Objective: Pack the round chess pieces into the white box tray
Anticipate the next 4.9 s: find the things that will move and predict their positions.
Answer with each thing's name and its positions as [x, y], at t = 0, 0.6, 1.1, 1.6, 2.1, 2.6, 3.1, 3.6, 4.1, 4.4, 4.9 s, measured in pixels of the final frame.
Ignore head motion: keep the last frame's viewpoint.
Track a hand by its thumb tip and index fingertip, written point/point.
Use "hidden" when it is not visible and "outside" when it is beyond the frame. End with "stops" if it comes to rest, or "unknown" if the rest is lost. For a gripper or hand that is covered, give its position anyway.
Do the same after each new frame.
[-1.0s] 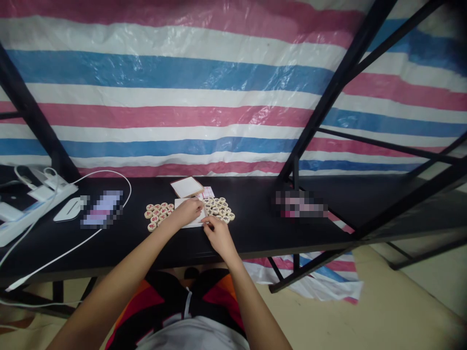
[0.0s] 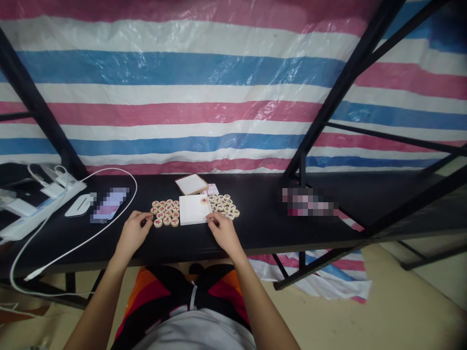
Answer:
round wooden chess piece with red character: [204, 200] [204, 200] [204, 200] [204, 200] [205, 194] [206, 197] [173, 203] [161, 213] [149, 222] stops
left hand: [152, 218]/[154, 216] [153, 219]/[155, 216] [154, 219]/[156, 215] [153, 218]/[155, 215] [204, 202]/[206, 202] [206, 204]/[207, 204] [178, 204]/[178, 203] [140, 226]/[139, 226] [154, 226]/[153, 222] [159, 224]/[155, 218] [160, 224]/[155, 216]
right hand: [211, 220]/[205, 220] [210, 220]/[205, 220] [210, 220]/[205, 220] [210, 220]/[204, 219] [214, 222]/[208, 222] [213, 221]/[207, 222] [213, 219]/[215, 218] [215, 226]/[220, 228] [210, 222]/[215, 227] [212, 223]/[210, 224] [211, 225]/[206, 223]

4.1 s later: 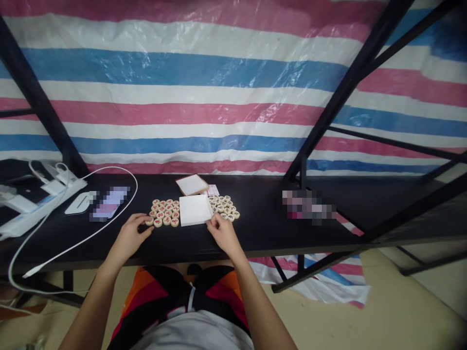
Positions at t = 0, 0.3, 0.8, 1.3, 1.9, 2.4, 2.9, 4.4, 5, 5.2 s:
left hand: [154, 226]/[152, 221] [158, 224]/[154, 218] [159, 224]/[155, 215] [190, 233]/[193, 234] [188, 232]/[192, 233] [189, 232]/[192, 233] [188, 232]/[192, 233] [188, 232]/[191, 232] [189, 232]/[192, 222] [189, 234]/[192, 223]
right hand: [210, 223]/[214, 228] [212, 224]/[209, 224] [211, 225]/[206, 224] [209, 225]/[204, 224] [209, 224]/[205, 225] [209, 224]/[205, 225] [209, 225]/[204, 225] [220, 222]/[212, 213] [222, 221]/[216, 215] [222, 221]/[217, 215]

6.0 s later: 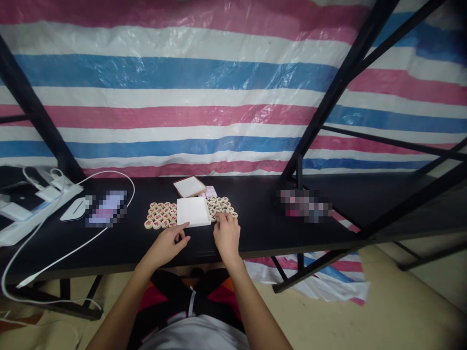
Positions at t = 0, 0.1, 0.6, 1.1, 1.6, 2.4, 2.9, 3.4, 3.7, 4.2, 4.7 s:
round wooden chess piece with black character: hidden hidden hidden hidden [217, 219] [212, 216] [199, 199] stops
right hand: [220, 223]/[215, 216] [221, 223]/[216, 216] [221, 224]/[215, 216] [218, 223]/[216, 217] [218, 223]/[217, 218] [212, 216]/[208, 213] [201, 202]/[198, 202] [212, 206]/[208, 201] [226, 221]/[224, 214] [219, 224]/[216, 217] [220, 224]/[217, 219]

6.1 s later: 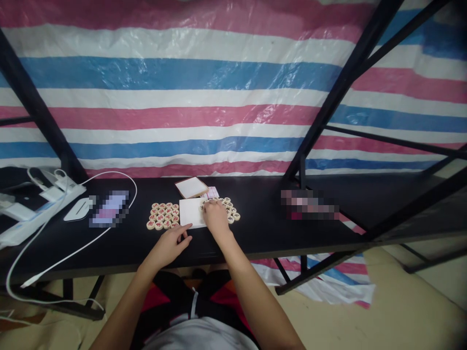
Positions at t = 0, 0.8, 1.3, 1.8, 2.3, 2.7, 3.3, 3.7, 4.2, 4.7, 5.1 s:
right hand: [207, 209]/[204, 210] [197, 211]/[198, 213] [192, 215]/[191, 209] [193, 214]/[196, 215] [196, 212]/[199, 214] [196, 212]/[200, 214] [213, 215]/[211, 212] [221, 224]/[217, 215] [225, 223]/[223, 220] stops

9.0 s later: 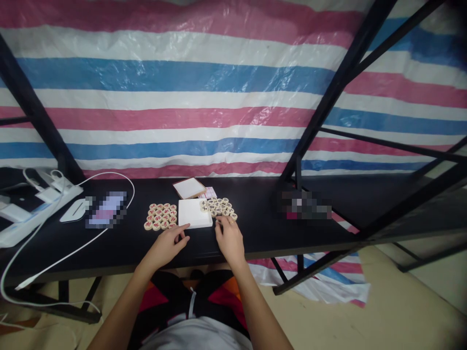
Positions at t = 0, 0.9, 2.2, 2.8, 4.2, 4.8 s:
round wooden chess piece with black character: [220, 222] [202, 216] stops
right hand: [220, 223]/[216, 218] [200, 218]/[201, 222] [218, 219]/[213, 212] [216, 218]/[217, 217] [206, 222]/[205, 225] [204, 223]/[202, 225]

